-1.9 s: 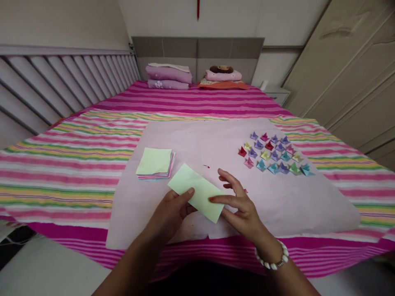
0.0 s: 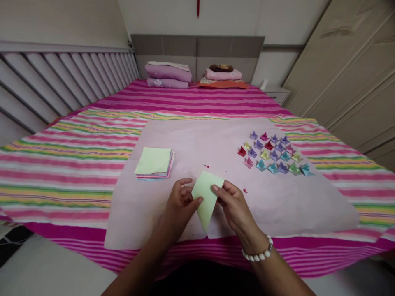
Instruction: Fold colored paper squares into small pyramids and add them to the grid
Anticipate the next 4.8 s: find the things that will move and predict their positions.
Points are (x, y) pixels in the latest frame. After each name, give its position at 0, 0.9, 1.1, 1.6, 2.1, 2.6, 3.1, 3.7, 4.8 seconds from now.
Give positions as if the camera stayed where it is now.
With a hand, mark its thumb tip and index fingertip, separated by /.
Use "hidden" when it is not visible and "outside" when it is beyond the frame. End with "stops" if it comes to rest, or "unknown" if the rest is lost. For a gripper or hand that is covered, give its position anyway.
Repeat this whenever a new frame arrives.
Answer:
light green origami paper: (207, 196) (206, 198) (207, 198) (208, 200) (211, 207) (209, 205) (207, 202) stops
left hand: (205, 197)/(194, 182) (202, 197)/(201, 198) (200, 197)/(199, 204) (201, 197)/(205, 194) (203, 203)/(209, 201) (203, 201)/(207, 200) (201, 198)/(205, 197) (202, 200)/(206, 198) (202, 197)/(206, 193)
right hand: (212, 185)/(212, 188) (203, 202)/(204, 193) (204, 197)/(211, 203) (205, 196)/(209, 202) (209, 190)/(210, 196) (210, 189)/(208, 195) (210, 199)/(209, 198) (207, 204)/(206, 190) (209, 194)/(209, 192)

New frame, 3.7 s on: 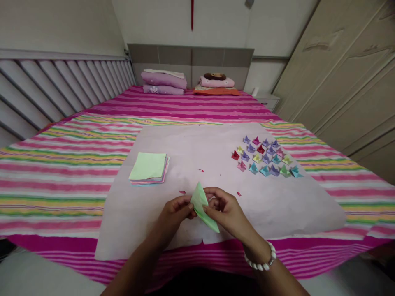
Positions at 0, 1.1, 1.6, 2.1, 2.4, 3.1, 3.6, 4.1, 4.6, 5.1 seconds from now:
light green origami paper: (202, 207) (201, 205) (200, 205) (203, 215) (201, 212) (196, 210) (195, 202) (202, 197) (201, 197) (198, 197)
left hand: (196, 203)/(200, 201) (196, 200)/(201, 196) (198, 202)/(202, 198) (199, 202)/(203, 199) (196, 199)/(200, 202) (197, 210)/(200, 206) (201, 213)/(200, 202) (203, 217)/(190, 185) (202, 215)/(192, 189) (201, 214)/(198, 196)
right hand: (201, 207)/(200, 193) (203, 198)/(203, 196) (205, 199)/(206, 185) (201, 203)/(202, 205) (202, 199)/(200, 195) (203, 221)/(200, 223) (195, 214)/(198, 213) (199, 202)/(201, 203) (198, 207)/(199, 210) (198, 203)/(200, 211)

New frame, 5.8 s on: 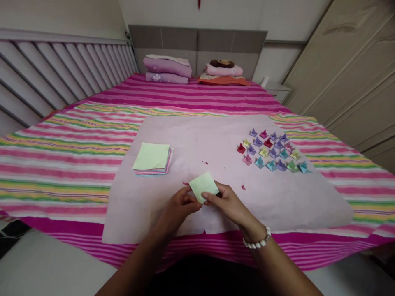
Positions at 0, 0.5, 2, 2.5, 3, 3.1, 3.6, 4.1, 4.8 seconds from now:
light green origami paper: (203, 187) (202, 189) (204, 190) (201, 194) (204, 192) (204, 193) (202, 195) (201, 192) (202, 191)
left hand: (203, 205)/(199, 189) (204, 202)/(202, 189) (200, 199)/(204, 189) (199, 203)/(200, 190) (194, 198)/(193, 196) (194, 197)/(196, 196) (196, 199)/(207, 199) (191, 201)/(207, 198) (199, 198)/(199, 190)

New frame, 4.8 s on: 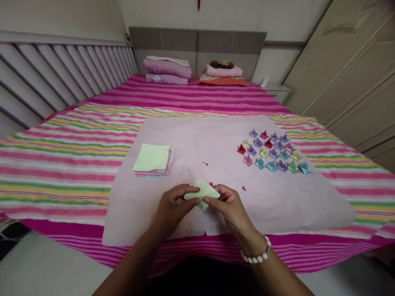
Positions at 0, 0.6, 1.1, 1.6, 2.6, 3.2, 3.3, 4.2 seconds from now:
light green origami paper: (202, 192) (203, 198) (203, 201) (204, 198) (205, 195) (205, 196) (206, 195) (198, 200)
left hand: (200, 199)/(200, 191) (199, 198)/(200, 195) (205, 201)/(205, 205) (195, 191)/(197, 200) (205, 204)/(203, 210) (202, 196)/(195, 208) (201, 194)/(192, 207) (195, 188)/(199, 206)
right hand: (204, 198)/(210, 198) (203, 200)/(203, 194) (203, 198)/(206, 202) (209, 194)/(209, 195) (206, 194)/(206, 194) (205, 191)/(210, 200) (205, 190)/(210, 199) (203, 194)/(202, 203)

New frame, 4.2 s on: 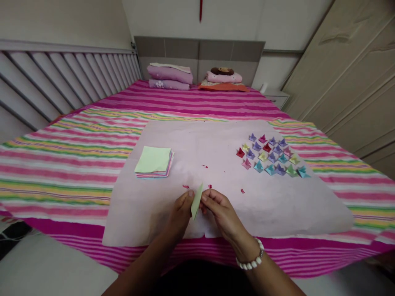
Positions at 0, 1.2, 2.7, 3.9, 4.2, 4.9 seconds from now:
light green origami paper: (197, 201) (201, 202) (202, 196) (202, 197) (202, 199) (201, 193)
left hand: (194, 189)/(198, 207) (197, 189)/(203, 209) (205, 199)/(196, 186) (199, 198)/(202, 189) (198, 202)/(203, 188) (203, 197)/(204, 195)
right hand: (201, 195)/(201, 203) (204, 196)/(196, 189) (206, 199)/(201, 184) (207, 200)/(197, 194) (209, 201)/(200, 196) (212, 189)/(208, 199)

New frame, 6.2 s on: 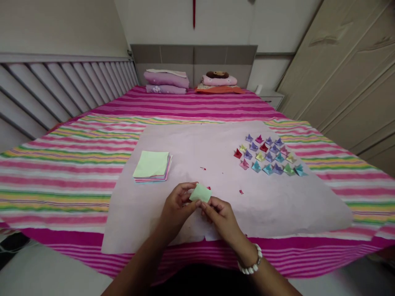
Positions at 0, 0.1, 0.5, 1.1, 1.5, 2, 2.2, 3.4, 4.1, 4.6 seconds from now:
left hand: (200, 200)/(195, 189) (200, 200)/(193, 191) (199, 199)/(197, 194) (199, 203)/(200, 196) (196, 201)/(197, 200) (202, 204)/(197, 199) (203, 202)/(192, 195) (203, 206)/(201, 201) (200, 203)/(202, 197) (198, 202)/(196, 194)
right hand: (201, 203)/(204, 214) (200, 203)/(203, 214) (200, 203)/(202, 211) (205, 202)/(204, 198) (208, 205)/(205, 204) (208, 205)/(204, 197) (203, 203)/(205, 195) (205, 200)/(208, 203) (203, 202)/(203, 190) (202, 200)/(202, 193)

